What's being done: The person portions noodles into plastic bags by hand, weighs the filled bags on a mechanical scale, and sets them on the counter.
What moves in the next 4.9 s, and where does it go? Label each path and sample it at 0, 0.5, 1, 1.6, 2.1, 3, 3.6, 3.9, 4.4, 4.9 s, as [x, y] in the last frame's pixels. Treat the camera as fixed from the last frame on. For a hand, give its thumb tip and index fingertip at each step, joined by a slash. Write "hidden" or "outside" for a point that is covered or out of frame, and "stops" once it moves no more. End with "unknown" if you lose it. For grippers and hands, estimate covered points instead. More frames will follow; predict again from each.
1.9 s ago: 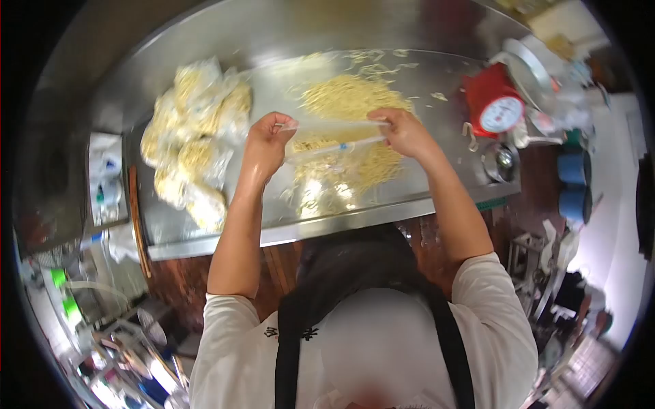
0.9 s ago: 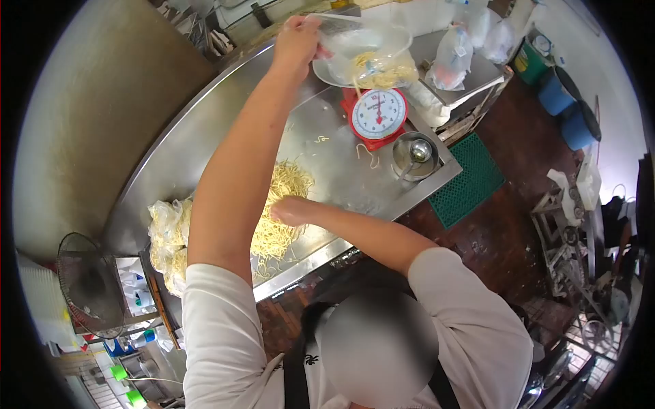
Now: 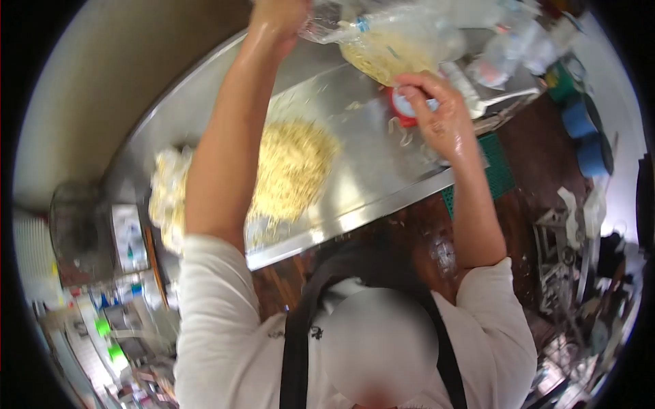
clear plastic noodle bag: [379, 41] [236, 189] [245, 204] [254, 195] [277, 207] [277, 207] [277, 207] [274, 201] [252, 208] [225, 208]
handful of yellow noodles: hidden hidden [267, 140] [229, 124] [239, 110] [258, 85] [312, 113] [305, 155] [216, 166] [242, 192]
left hand: outside [213, 159]/[223, 167] [216, 175]/[222, 176] [229, 164]/[216, 149] [263, 120]/[265, 120] [238, 112]/[253, 111] [262, 164]/[247, 161] [261, 192]/[261, 194] [232, 195]/[237, 198] [209, 211]/[217, 211]
right hand: [400, 101]/[392, 93] [291, 156]/[291, 156] [271, 143]/[268, 138] [235, 128]/[229, 124] [269, 140]/[264, 127] [258, 64]/[260, 64] [307, 107]/[307, 104] [297, 161]/[297, 160] [212, 184]/[209, 175] [250, 210]/[254, 208]

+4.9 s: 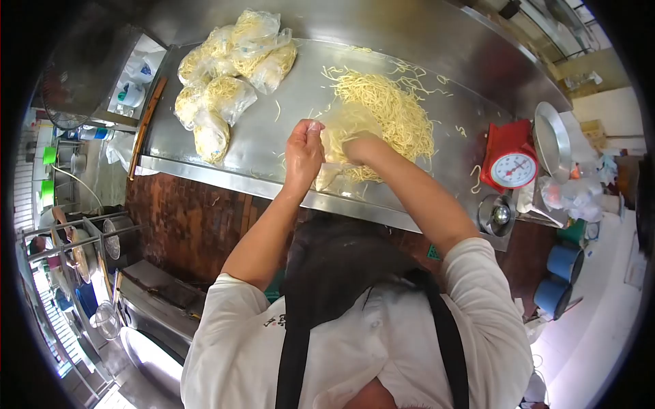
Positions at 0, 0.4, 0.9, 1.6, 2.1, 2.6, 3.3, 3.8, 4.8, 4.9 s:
clear plastic noodle bag: [343, 138] [317, 143] [233, 32] hidden hidden hidden hidden hidden hidden hidden
clear plastic noodle bag: hidden hidden hidden [582, 203] [580, 197] [594, 201] [571, 237] [545, 186] [551, 175] [554, 176]
left hand: [315, 123]/[322, 130] [290, 116]/[294, 124] [180, 16]/[188, 16] [450, 218]/[450, 210] [451, 216]/[446, 208] [454, 219]/[449, 213] [571, 201]/[560, 190] [531, 153]/[533, 160] [508, 160]/[498, 141] [510, 162]/[500, 142]
right hand: [346, 152]/[348, 153] [349, 129]/[351, 120] [266, 28]/outside [580, 213]/[586, 215] [588, 206]/[585, 207] [602, 215]/[601, 216] [599, 227]/[598, 218] [570, 190]/[571, 190] [585, 190]/[583, 190] [587, 192]/[584, 192]

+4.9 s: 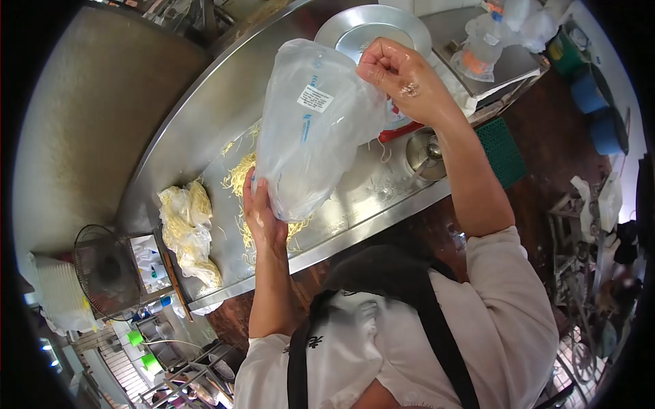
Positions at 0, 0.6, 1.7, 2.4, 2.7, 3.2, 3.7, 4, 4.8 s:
clear plastic noodle bag: [312, 125] [309, 165] [219, 238] [198, 200] [213, 213] [220, 220] [230, 212] [222, 224] [212, 232]
left hand: [264, 180]/[258, 167] [222, 185]/[225, 174] [186, 245]/[189, 243] [195, 232]/[191, 228] [224, 231]/[222, 227] [229, 233]/[228, 224] [224, 225]/[222, 217] [192, 246]/[189, 238] [213, 234]/[216, 234]
right hand: [359, 69]/[366, 72] [360, 113]/[359, 113] [242, 183]/[236, 179] [206, 210]/[196, 198] [228, 214]/[226, 210] [224, 212]/[225, 211] [247, 208]/[238, 199] [271, 176]/[265, 167] [230, 232]/[226, 226]

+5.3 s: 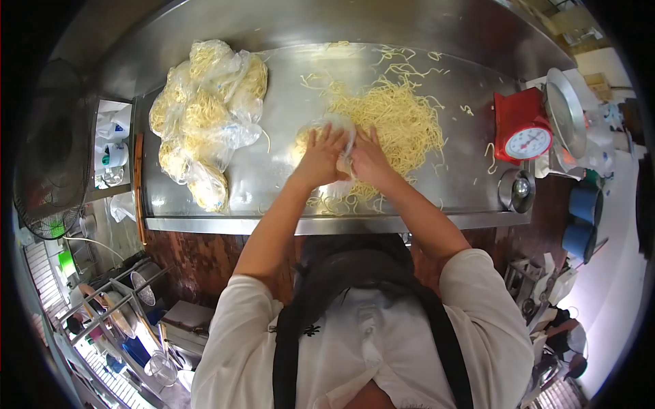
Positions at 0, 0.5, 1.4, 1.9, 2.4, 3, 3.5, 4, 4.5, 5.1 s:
clear plastic noodle bag: [327, 148] [323, 167] [299, 155] [512, 130] [599, 158] [596, 153] [604, 164] [611, 175] [611, 178] [603, 167]
left hand: [339, 165]/[338, 137] [315, 177]/[310, 165] [255, 156]/[267, 158] [482, 58]/[480, 72] [601, 131]/[598, 134] [618, 148]/[613, 146] [619, 150]/[614, 148] [616, 147]/[611, 144] [620, 158]/[611, 152] [592, 196]/[594, 187]
right hand: [357, 154]/[350, 134] [343, 137]/[337, 129] [326, 121]/[321, 114] [569, 120]/[571, 92] [607, 164]/[603, 160] [586, 152]/[588, 147] [605, 141]/[605, 131] [568, 198]/[568, 186] [615, 228]/[612, 224] unknown

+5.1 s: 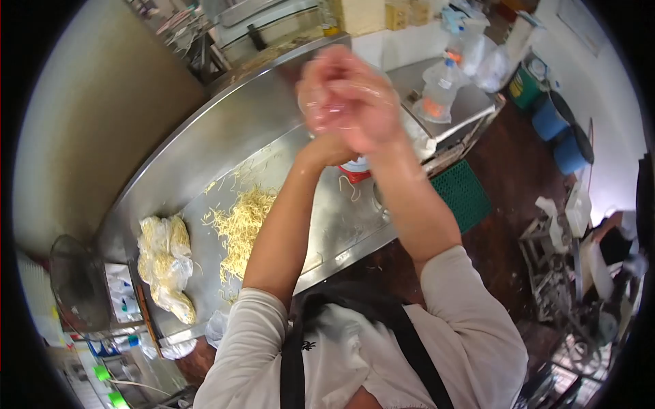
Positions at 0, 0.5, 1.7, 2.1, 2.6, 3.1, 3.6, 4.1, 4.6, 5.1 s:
clear plastic noodle bag: [347, 99] [350, 100] [293, 131] [276, 261] [244, 275] [267, 273] [247, 274] [247, 269] [248, 268] [238, 265]
left hand: [369, 134]/[372, 123] [321, 100]/[315, 92] [244, 115]/[257, 121] [256, 250]/[255, 252] [236, 274]/[238, 263] [261, 283]/[259, 281] [223, 265]/[228, 266] [225, 252]/[237, 253] [219, 252]/[232, 253] [208, 246]/[223, 245]
right hand: [333, 81]/[314, 69] [373, 201]/[375, 189] [302, 134]/[297, 121] [279, 250]/[278, 245] [191, 246]/[189, 245] [144, 181]/[147, 166] [256, 254]/[256, 247] [155, 258]/[155, 251] [250, 248]/[253, 240] [243, 259]/[239, 253]

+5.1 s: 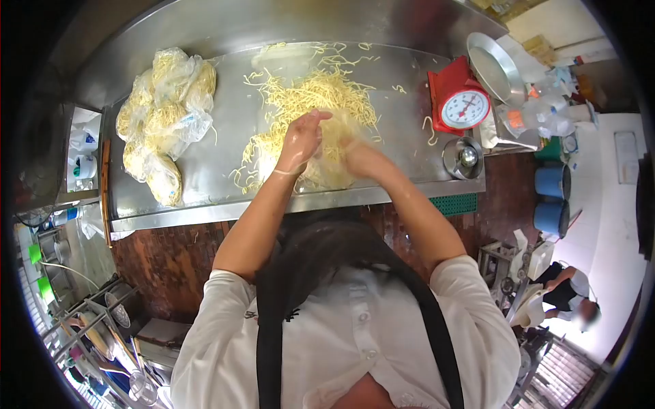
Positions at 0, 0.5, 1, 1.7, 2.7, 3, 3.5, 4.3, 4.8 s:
clear plastic noodle bag: [336, 151] [350, 144] [344, 145] [561, 81] [540, 97] [540, 97] [499, 57] [124, 94] [171, 77]
empty clear plastic bag: [249, 284] [249, 284] [249, 284] [249, 284] [249, 284] [249, 284] [249, 284] [206, 280] [268, 129]
left hand: [317, 109]/[331, 118] [335, 117]/[343, 127] [319, 111]/[326, 118] [555, 36]/[550, 42] [533, 42]/[529, 33] [354, 83]/[352, 82] [454, 106]/[429, 59] [142, 85]/[136, 79] [226, 143]/[230, 141]
right hand: [348, 147]/[343, 137] [375, 204]/[376, 208] [393, 138]/[387, 128] [594, 97]/[591, 90] unknown

